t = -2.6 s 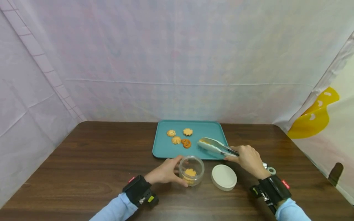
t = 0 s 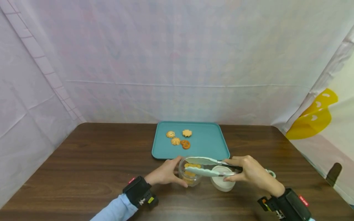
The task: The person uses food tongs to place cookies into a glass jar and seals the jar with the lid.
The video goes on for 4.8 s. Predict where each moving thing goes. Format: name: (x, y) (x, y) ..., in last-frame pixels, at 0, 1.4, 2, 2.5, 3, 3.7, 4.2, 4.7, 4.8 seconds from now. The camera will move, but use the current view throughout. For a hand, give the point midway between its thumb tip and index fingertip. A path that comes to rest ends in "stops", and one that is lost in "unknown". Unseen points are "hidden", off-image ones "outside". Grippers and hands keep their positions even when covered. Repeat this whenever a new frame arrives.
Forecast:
mint-tipped food tongs: (216, 168) (212, 148) (208, 147) (205, 148) (204, 147) (205, 147) (211, 148) (217, 150) (219, 150)
brown pretzel-shaped cookie: (185, 144) (185, 144) (185, 144) (185, 144) (186, 142) (187, 143) (190, 142) (197, 141) (197, 141)
right hand: (221, 169) (216, 152) (210, 151) (208, 151) (207, 152) (209, 150) (215, 152) (221, 155) (223, 155)

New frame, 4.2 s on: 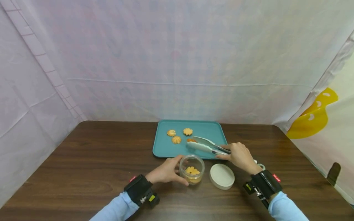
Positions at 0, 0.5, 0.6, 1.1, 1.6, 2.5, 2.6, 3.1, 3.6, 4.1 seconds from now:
mint-tipped food tongs: (212, 147) (218, 149) (219, 149) (223, 150) (224, 154) (218, 166) (218, 166) (216, 166) (217, 158) (214, 147)
brown pretzel-shaped cookie: (191, 141) (197, 140) (198, 140) (200, 140) (198, 144) (191, 162) (191, 162) (194, 172) stops
right hand: (216, 151) (222, 154) (223, 154) (227, 156) (229, 158) (223, 170) (222, 170) (221, 169) (222, 161) (220, 151)

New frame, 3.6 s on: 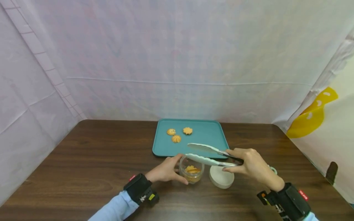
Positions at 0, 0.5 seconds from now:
mint-tipped food tongs: (217, 157) (214, 146)
right hand: (222, 160) (220, 150)

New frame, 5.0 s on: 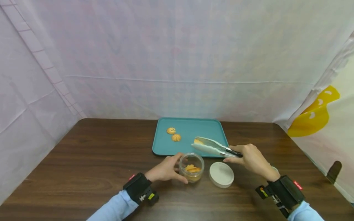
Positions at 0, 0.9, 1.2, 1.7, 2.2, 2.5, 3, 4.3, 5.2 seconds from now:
mint-tipped food tongs: (218, 149) (213, 161) (213, 162) (214, 161) (213, 162) (211, 161) (208, 144) (194, 140) (191, 139)
scalloped flower cookie: (198, 142) (190, 158) (191, 158) (192, 157) (194, 162) stops
right hand: (224, 153) (220, 163) (220, 163) (220, 164) (219, 164) (218, 163) (213, 149) (198, 144) (196, 144)

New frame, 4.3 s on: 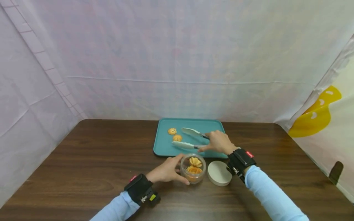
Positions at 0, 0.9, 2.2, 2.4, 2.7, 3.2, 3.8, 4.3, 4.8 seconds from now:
mint-tipped food tongs: (195, 140) (192, 140) (205, 141) (208, 143) (213, 152) (219, 165) (217, 167) stops
golden ridged cookie: (177, 138) (176, 138) (181, 137) (182, 139) (185, 148) (191, 161) (189, 164) stops
right hand: (199, 145) (197, 145) (210, 146) (213, 149) (219, 155) (225, 167) (224, 169) stops

